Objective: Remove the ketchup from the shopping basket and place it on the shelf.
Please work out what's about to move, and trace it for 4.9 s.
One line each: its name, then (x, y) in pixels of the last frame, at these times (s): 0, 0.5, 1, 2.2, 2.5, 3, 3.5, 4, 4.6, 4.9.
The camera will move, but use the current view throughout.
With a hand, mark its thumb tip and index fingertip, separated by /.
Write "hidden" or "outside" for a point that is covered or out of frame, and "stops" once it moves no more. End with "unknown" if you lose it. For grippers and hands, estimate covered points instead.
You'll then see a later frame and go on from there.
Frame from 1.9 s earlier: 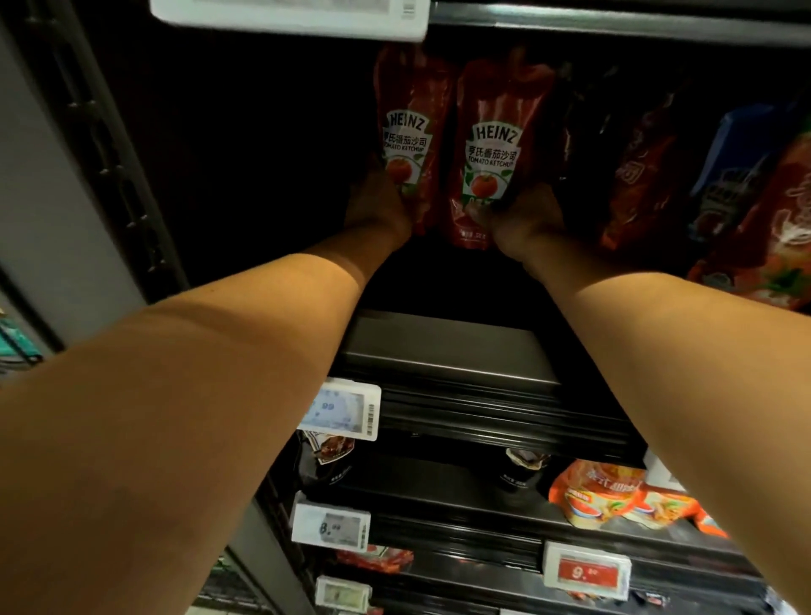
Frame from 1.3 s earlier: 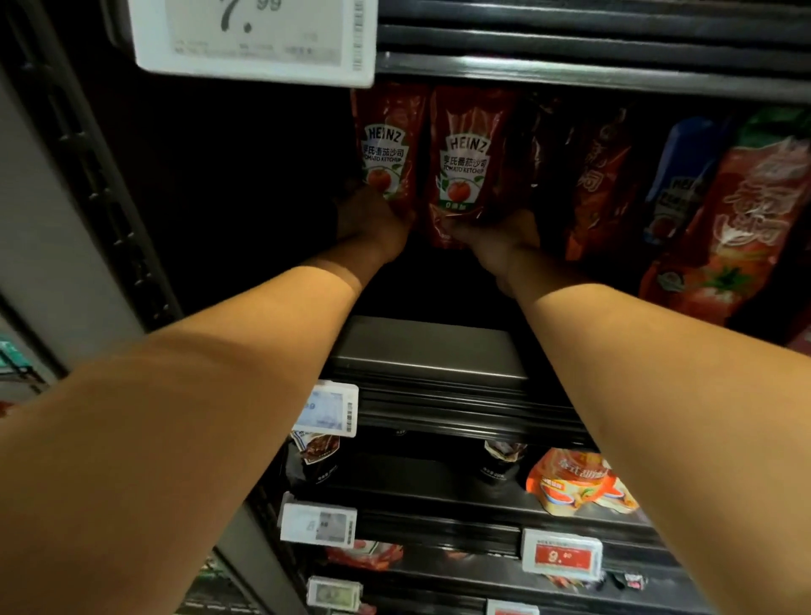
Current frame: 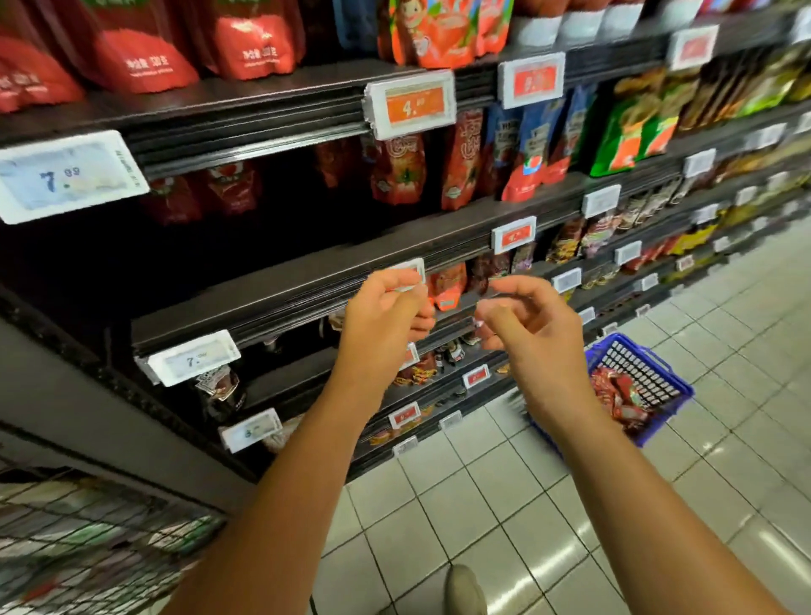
red Heinz ketchup pouch: hidden hidden hidden hidden (616, 393) (616, 393) (616, 393) (599, 400) (605, 399) (631, 392)
left hand: (417, 290)/(423, 279) (588, 348)/(595, 341) (759, 360)/(773, 353) (717, 273)/(725, 268) (693, 286)/(700, 283) (638, 325)/(643, 325) (580, 384)/(583, 390) (575, 382)/(574, 397) (586, 394)/(583, 400) (599, 397)/(601, 405)
right hand: (480, 304)/(489, 291) (676, 371)/(695, 360) outside (799, 306)/(810, 301) (780, 319)/(788, 314) (707, 361)/(711, 357) (622, 405)/(623, 406) (593, 407)/(608, 412) (606, 407)/(604, 405) (628, 398)/(625, 393)

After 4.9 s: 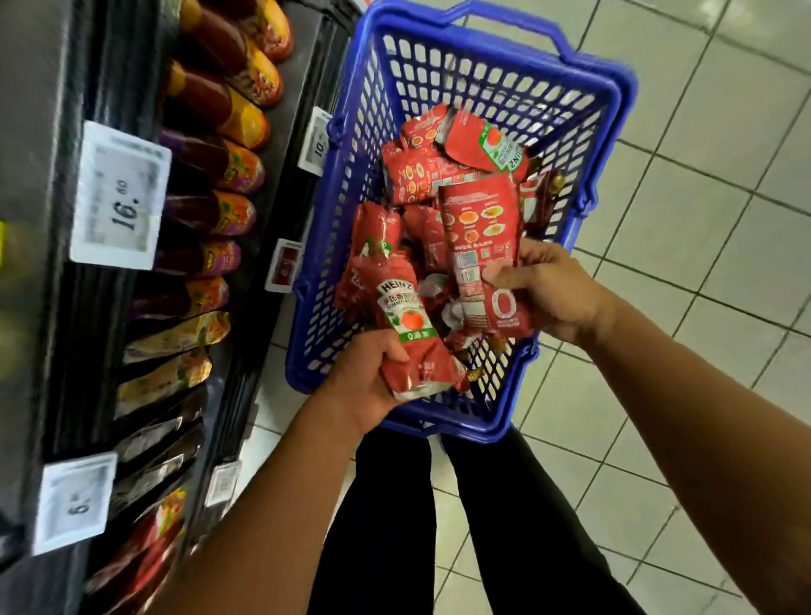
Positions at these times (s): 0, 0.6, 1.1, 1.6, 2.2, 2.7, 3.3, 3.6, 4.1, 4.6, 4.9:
red Heinz ketchup pouch: (405, 321) (285, 295) hidden hidden hidden hidden hidden hidden hidden hidden hidden
left hand: (408, 360)/(431, 333) (365, 309)/(421, 325) unknown

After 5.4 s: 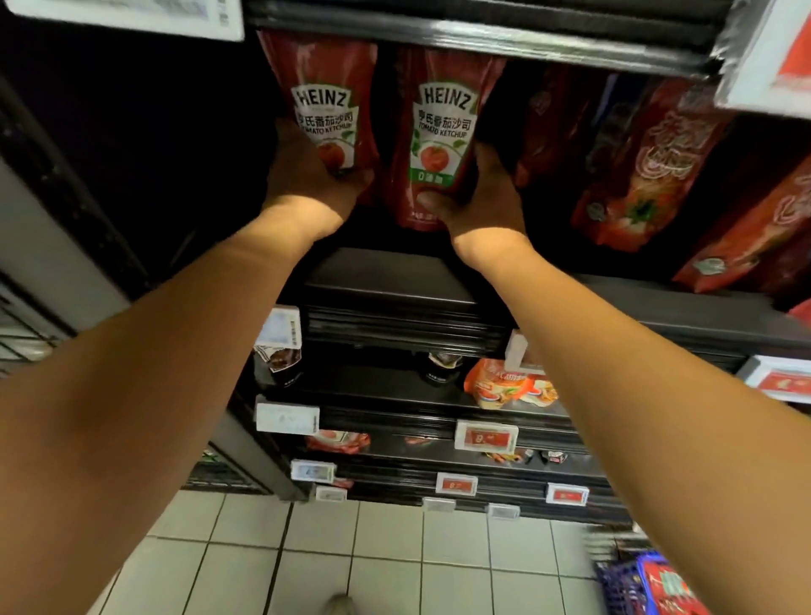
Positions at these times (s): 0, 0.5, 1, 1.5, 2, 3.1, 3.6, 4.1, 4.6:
red Heinz ketchup pouch: (324, 120) (309, 83) (312, 90) (342, 109) (342, 109) hidden hidden hidden hidden
red Heinz ketchup pouch: (441, 133) (411, 95) (405, 96) (460, 125) (460, 125) hidden hidden hidden hidden
left hand: (367, 169)/(307, 120) (353, 130)/(279, 80) (353, 152)/(272, 104) (463, 262)/(433, 235) (764, 532)/(771, 484) unknown
right hand: (418, 195)/(451, 149) (397, 160)/(437, 117) (380, 180)/(440, 138) (473, 270)/(492, 263) outside unknown

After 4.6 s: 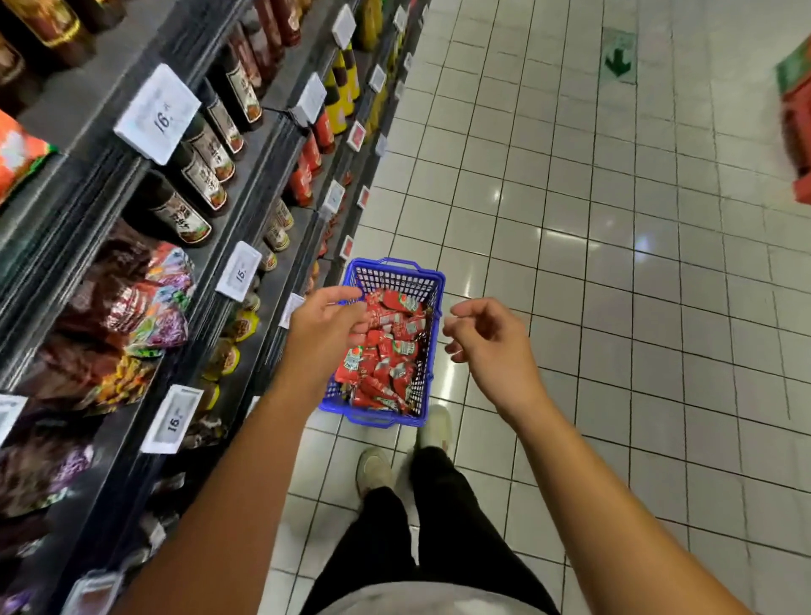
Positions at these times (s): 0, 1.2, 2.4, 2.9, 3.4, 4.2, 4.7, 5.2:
red Heinz ketchup pouch: (398, 347) (398, 347) (384, 340) (378, 335) (380, 295) (374, 107) (198, 256) hidden
red Heinz ketchup pouch: hidden hidden (391, 351) (408, 337) (422, 298) (490, 76) (364, 112) hidden
left hand: (359, 304)/(360, 292) (377, 359)/(376, 357) (374, 331)/(362, 322) (383, 341)/(385, 340) (388, 323)/(386, 301) (427, 154)/(384, 113) (315, 295)/(188, 240) unknown
right hand: (449, 319)/(451, 317) (404, 360)/(402, 346) (395, 337)/(402, 331) (408, 334)/(401, 346) (422, 326)/(413, 310) (487, 137)/(465, 108) (390, 169)/(312, 153) unknown

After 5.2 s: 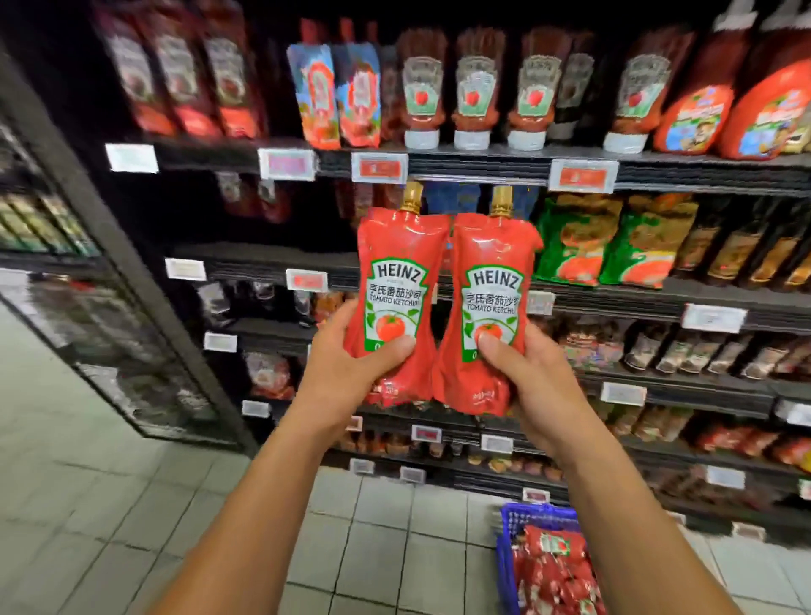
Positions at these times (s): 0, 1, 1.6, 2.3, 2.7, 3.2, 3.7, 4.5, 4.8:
red Heinz ketchup pouch: (397, 307) outside outside (153, 277) (169, 258) (183, 215) (213, 213) (232, 212) (239, 210)
red Heinz ketchup pouch: (488, 312) outside (98, 330) (208, 266) (213, 248) (218, 213) (252, 215) (262, 210) (266, 207)
left hand: (416, 340)/(400, 301) outside (38, 373)/(43, 341) (170, 286)/(177, 281) (188, 258)/(191, 254) (197, 219)/(195, 213) (221, 222)/(215, 204) (238, 221)/(222, 203) (243, 213)/(236, 202)
right hand: (476, 337)/(467, 316) outside (91, 336)/(97, 320) (207, 268)/(208, 268) (214, 249)/(212, 246) (215, 210)/(218, 211) (246, 224)/(259, 217) (255, 213)/(272, 207) (259, 207)/(274, 202)

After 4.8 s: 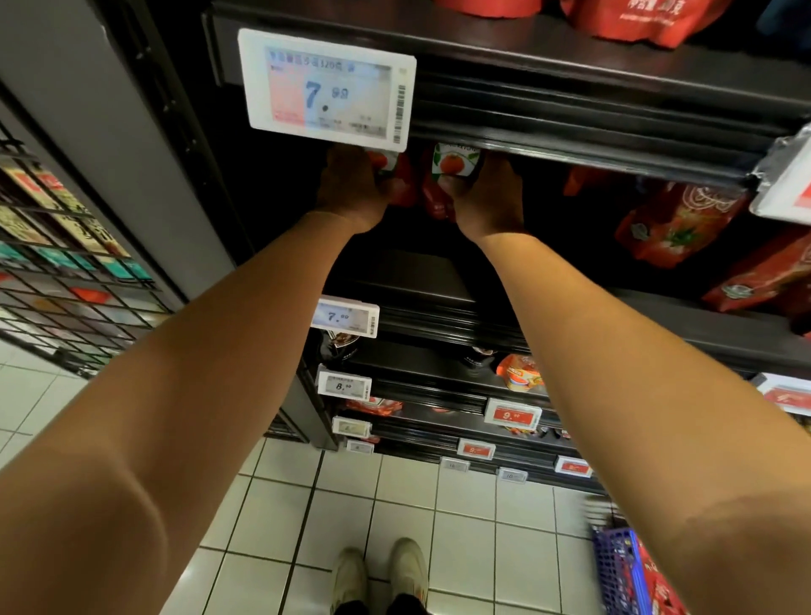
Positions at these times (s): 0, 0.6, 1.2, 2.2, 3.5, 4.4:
red Heinz ketchup pouch: (390, 171) (378, 155) (389, 175) (389, 175) hidden hidden
red Heinz ketchup pouch: (451, 172) (450, 161) (473, 180) (473, 180) hidden hidden
left hand: (402, 179)/(374, 148) (398, 171)/(327, 134) (390, 246)/(376, 223) outside outside outside
right hand: (443, 173)/(461, 160) (429, 193)/(469, 159) (486, 258)/(499, 253) outside outside outside

